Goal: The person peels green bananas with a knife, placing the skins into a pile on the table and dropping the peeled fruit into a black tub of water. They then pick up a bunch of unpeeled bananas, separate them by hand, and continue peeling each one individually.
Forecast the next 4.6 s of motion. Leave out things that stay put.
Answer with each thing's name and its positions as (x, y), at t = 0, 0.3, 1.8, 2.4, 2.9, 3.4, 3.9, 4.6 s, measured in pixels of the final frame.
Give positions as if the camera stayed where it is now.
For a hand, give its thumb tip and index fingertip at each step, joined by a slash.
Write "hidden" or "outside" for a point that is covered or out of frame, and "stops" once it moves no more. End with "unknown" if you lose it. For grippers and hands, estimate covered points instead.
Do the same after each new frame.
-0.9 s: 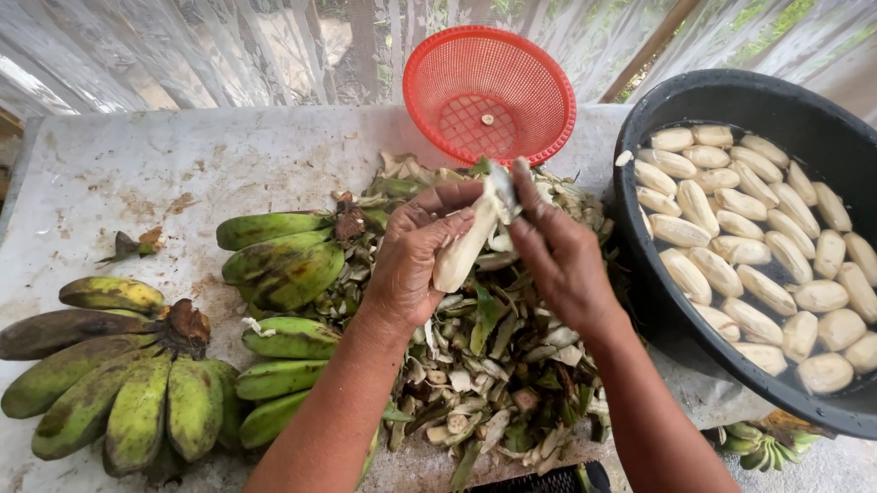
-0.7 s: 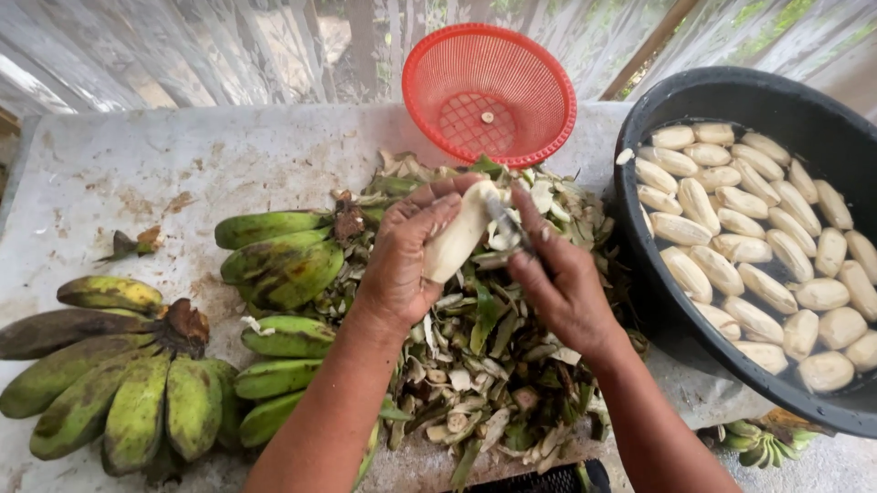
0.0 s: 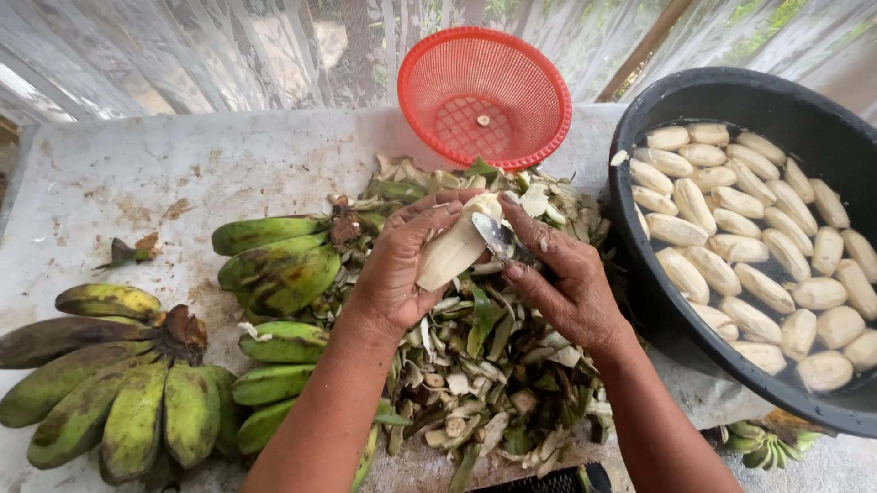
peeled banana: (458, 242) (457, 243) (454, 229) (447, 227) (449, 226) (451, 222) (445, 215) (438, 215)
small knife: (502, 241) (510, 229) (518, 216) (460, 298) (482, 258) (512, 210) (483, 242) (457, 255)
left hand: (449, 204)/(474, 190) (451, 209)/(475, 197) (418, 176)/(473, 184) (396, 174)/(468, 180) (419, 182)/(466, 187) (436, 190)/(469, 175) (424, 189)/(449, 161) (416, 193)/(434, 162)
right hand: (506, 268)/(507, 200) (520, 248)/(522, 205) (521, 236)/(526, 215) (471, 311)/(466, 286) (490, 276)/(489, 257) (518, 232)/(515, 220) (491, 261)/(497, 251) (465, 272)/(475, 252)

